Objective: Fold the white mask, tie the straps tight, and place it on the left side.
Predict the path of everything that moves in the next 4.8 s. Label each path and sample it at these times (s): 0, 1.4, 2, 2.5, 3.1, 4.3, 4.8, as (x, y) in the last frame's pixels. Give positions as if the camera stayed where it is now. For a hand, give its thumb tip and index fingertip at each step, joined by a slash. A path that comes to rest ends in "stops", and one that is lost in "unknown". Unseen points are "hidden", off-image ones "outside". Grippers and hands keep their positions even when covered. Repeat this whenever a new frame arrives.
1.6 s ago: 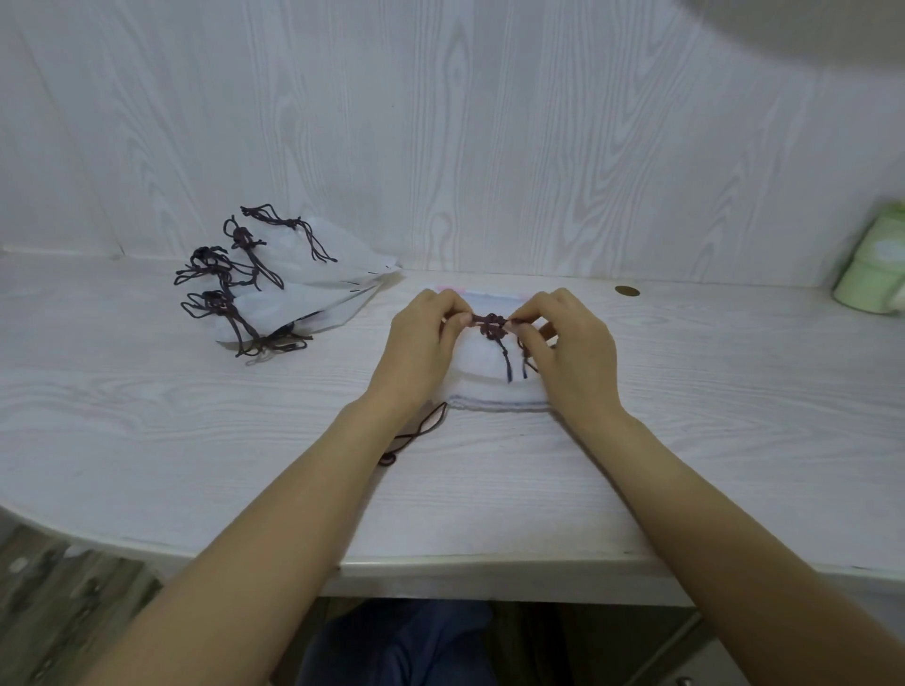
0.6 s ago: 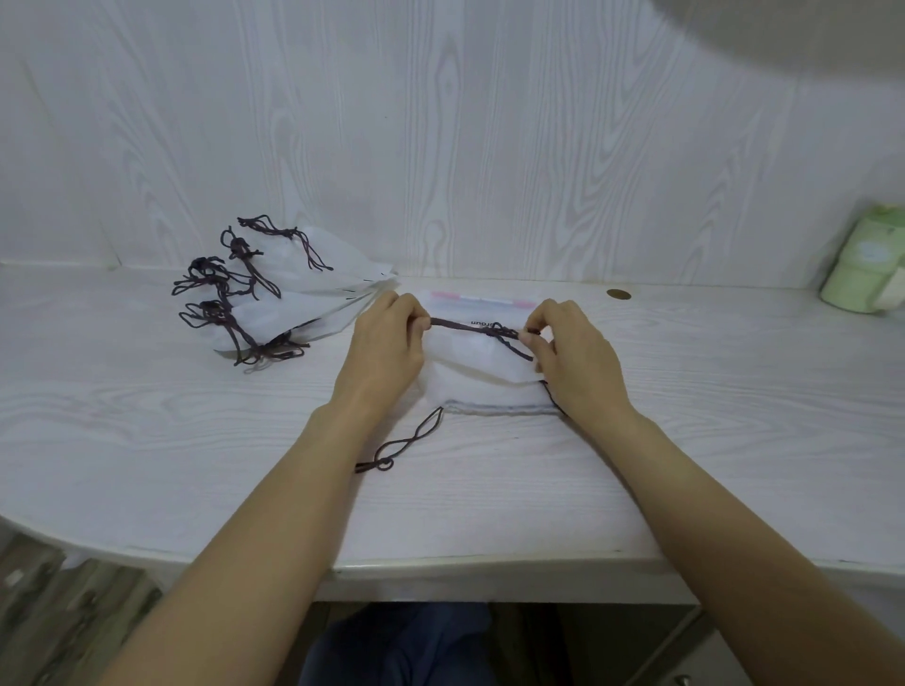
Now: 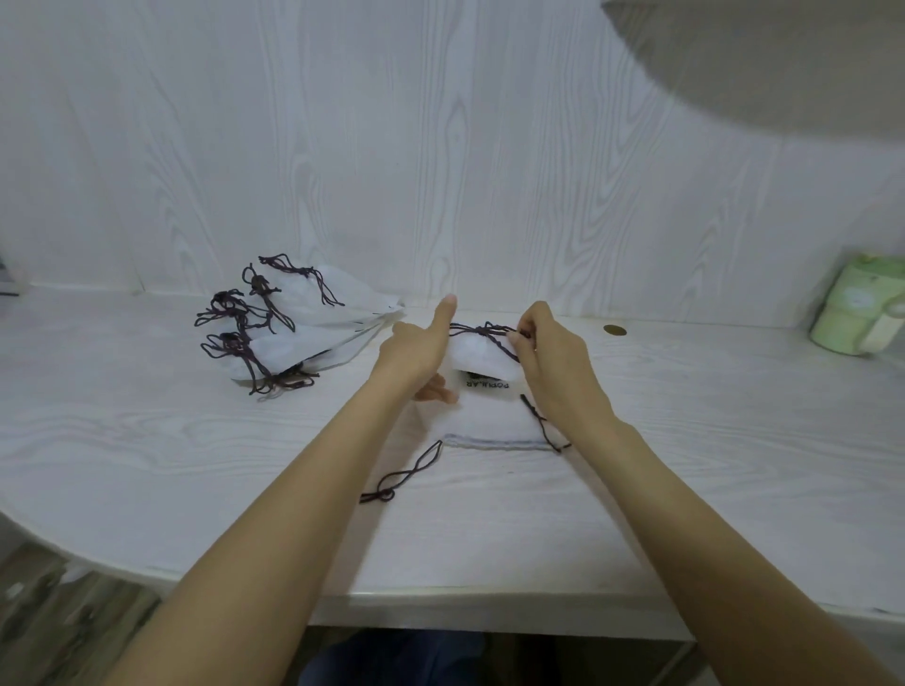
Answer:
white drawstring pouch (mask) with brown cords: (482, 349) (305, 303) (339, 292) stops
white drawstring pouch (mask) with bear print: (492, 403) (492, 403) (492, 403) (449, 377) (469, 381) stops
left hand: (450, 293)/(418, 322) (262, 295)/(285, 304) (304, 263)/(308, 250) (480, 460)/(479, 422) (443, 362)/(446, 364) (379, 364)/(398, 364) (384, 353)/(396, 351)
right hand: (516, 330)/(522, 342) (340, 302)/(369, 285) (368, 284)/(378, 277) (486, 397)/(478, 389) (510, 362)/(505, 358) (540, 364)/(540, 378) (550, 370)/(543, 367)

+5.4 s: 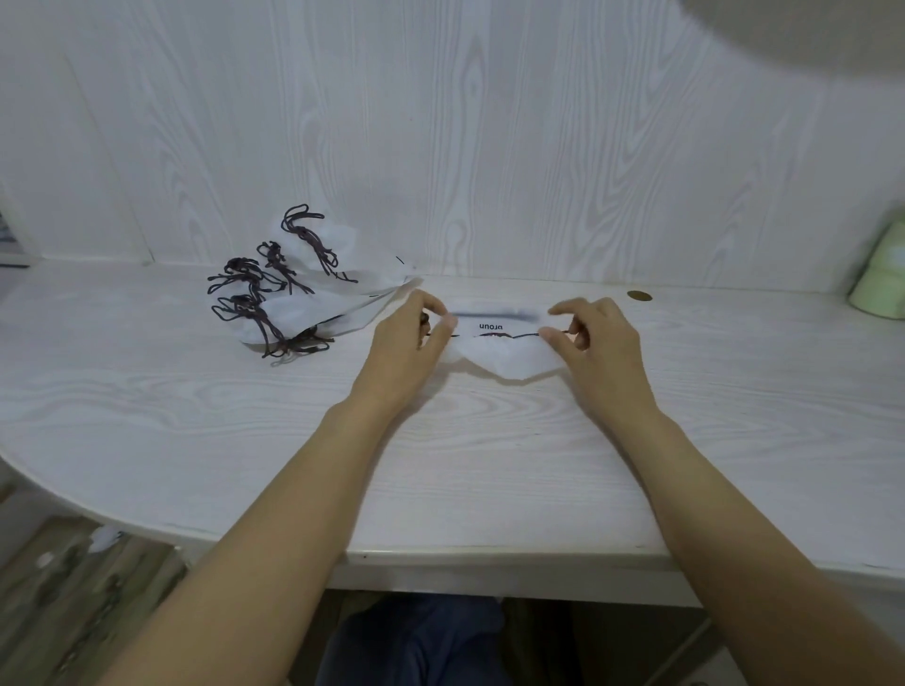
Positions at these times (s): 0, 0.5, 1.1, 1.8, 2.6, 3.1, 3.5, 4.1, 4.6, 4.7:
white drawstring pouch (mask) with bear print: (498, 341) (492, 337) (487, 340) (491, 317) stops
left hand: (448, 318)/(443, 321) (447, 319)/(426, 343) (447, 328)/(429, 361) (486, 326)/(499, 328) (456, 323)/(475, 313) (491, 333)/(490, 338) (493, 336)/(489, 346) (480, 324)/(486, 337) (476, 341)/(487, 346) (476, 337)/(484, 341)
right hand: (545, 329)/(548, 315) (538, 331)/(554, 351) (513, 332)/(534, 381) (480, 345)/(459, 359) (498, 356)/(500, 373) (489, 365)/(480, 374) (484, 368)/(474, 374) (482, 368)/(488, 384) (486, 365)/(480, 372) (486, 366)/(481, 374)

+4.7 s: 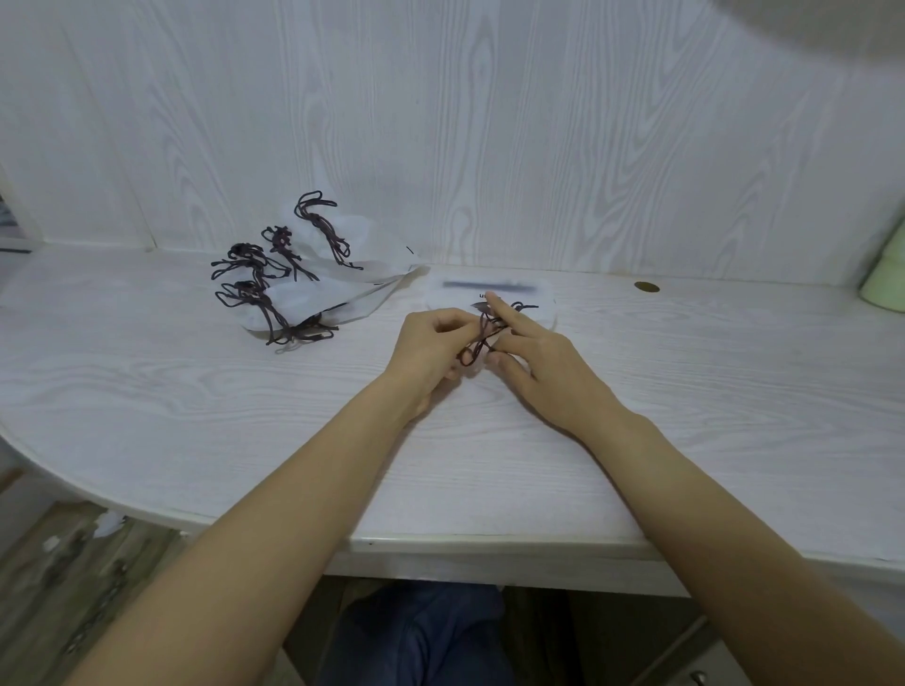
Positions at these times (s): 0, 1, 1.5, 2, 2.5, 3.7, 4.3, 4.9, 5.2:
left hand: (482, 325)/(490, 330) (409, 296)/(416, 292) (491, 331)/(483, 330) (445, 324)/(446, 329) (464, 330)/(460, 338) (469, 301)/(486, 285) (489, 329)/(519, 297) (499, 340)/(502, 318) (500, 332)/(492, 317)
right hand: (492, 355)/(487, 363) (545, 321)/(525, 339) (553, 322)/(538, 341) (569, 329)/(555, 336) (556, 324)/(544, 340) (516, 288)/(505, 299) (509, 317)/(503, 314) (498, 321)/(494, 331) (506, 312)/(497, 322)

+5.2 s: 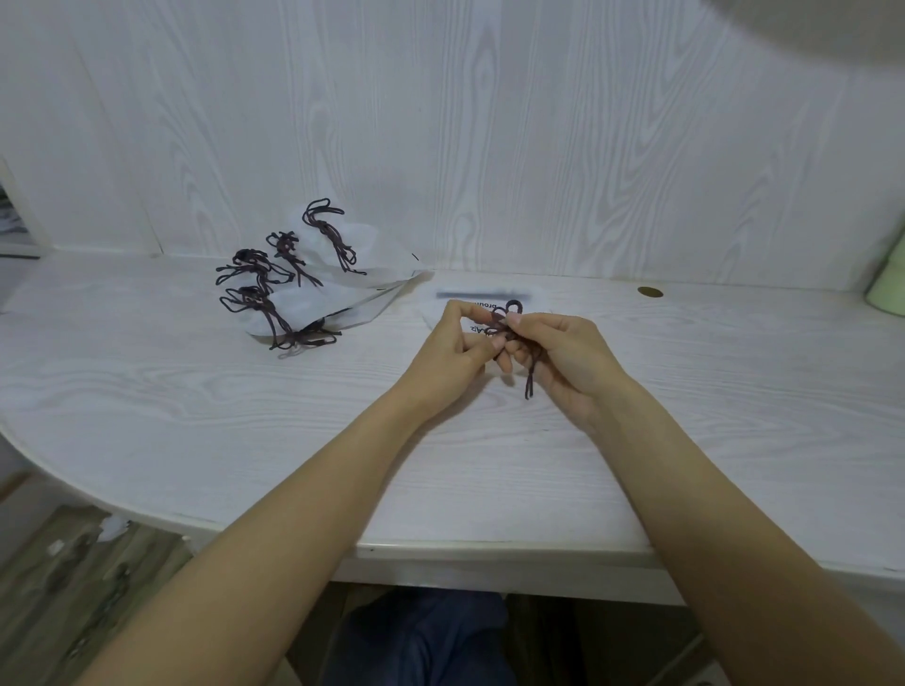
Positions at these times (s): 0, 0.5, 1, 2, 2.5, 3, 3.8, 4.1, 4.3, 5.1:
left hand: (502, 337)/(494, 322) (504, 333)/(501, 325) (489, 317)/(488, 325) (480, 323)/(491, 330) (488, 321)/(494, 337) (489, 319)/(502, 325) (497, 327)/(497, 324) (492, 325)/(491, 323) (491, 328)/(490, 324) (484, 316)/(490, 324)
right hand: (507, 317)/(499, 327) (503, 323)/(495, 336) (510, 323)/(493, 332) (504, 338)/(498, 327) (508, 335)/(516, 338) (522, 325)/(523, 328) (511, 328)/(514, 328) (508, 331)/(508, 328) (507, 332)/(504, 327) (514, 318)/(520, 312)

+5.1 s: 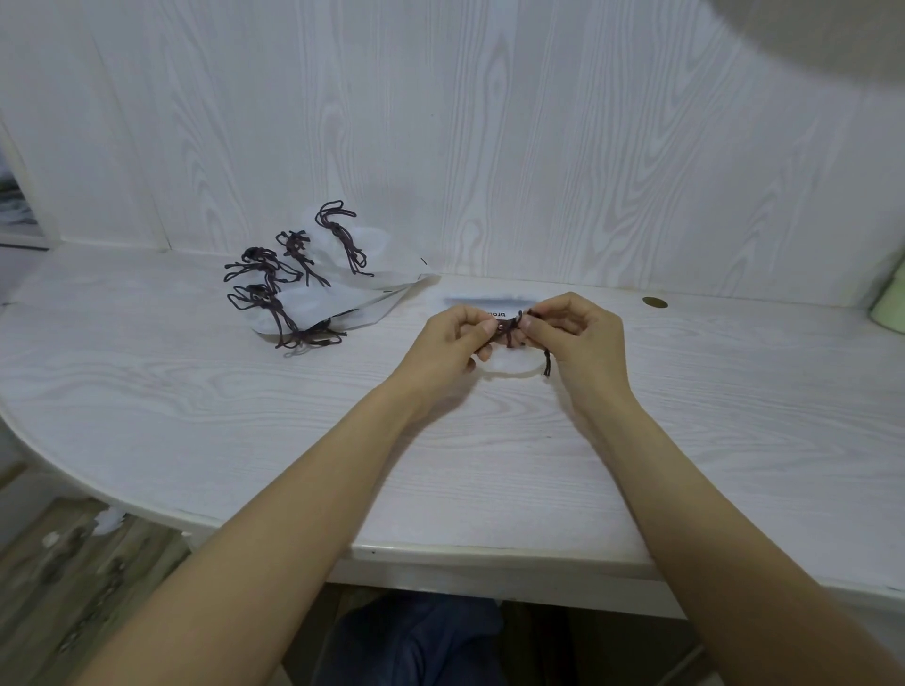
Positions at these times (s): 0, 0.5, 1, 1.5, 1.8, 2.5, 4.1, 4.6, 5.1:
white drawstring pouch (mask) with bear print: (499, 335) (496, 337) (494, 336) (496, 338) (499, 340) (502, 338) (405, 189) (339, 261) (329, 254)
left hand: (490, 322)/(496, 330) (477, 313)/(487, 327) (482, 319)/(504, 322) (487, 322)/(492, 329) (462, 317)/(466, 325) (422, 343)/(439, 336) (341, 166)/(379, 135) (296, 266)/(309, 264) (302, 250)/(308, 254)
right hand: (521, 324)/(527, 318) (507, 339)/(498, 327) (511, 330)/(511, 330) (505, 333)/(504, 328) (517, 331)/(515, 331) (554, 330)/(553, 339) (428, 227)/(450, 181) (371, 268)/(386, 275) (362, 260)/(357, 272)

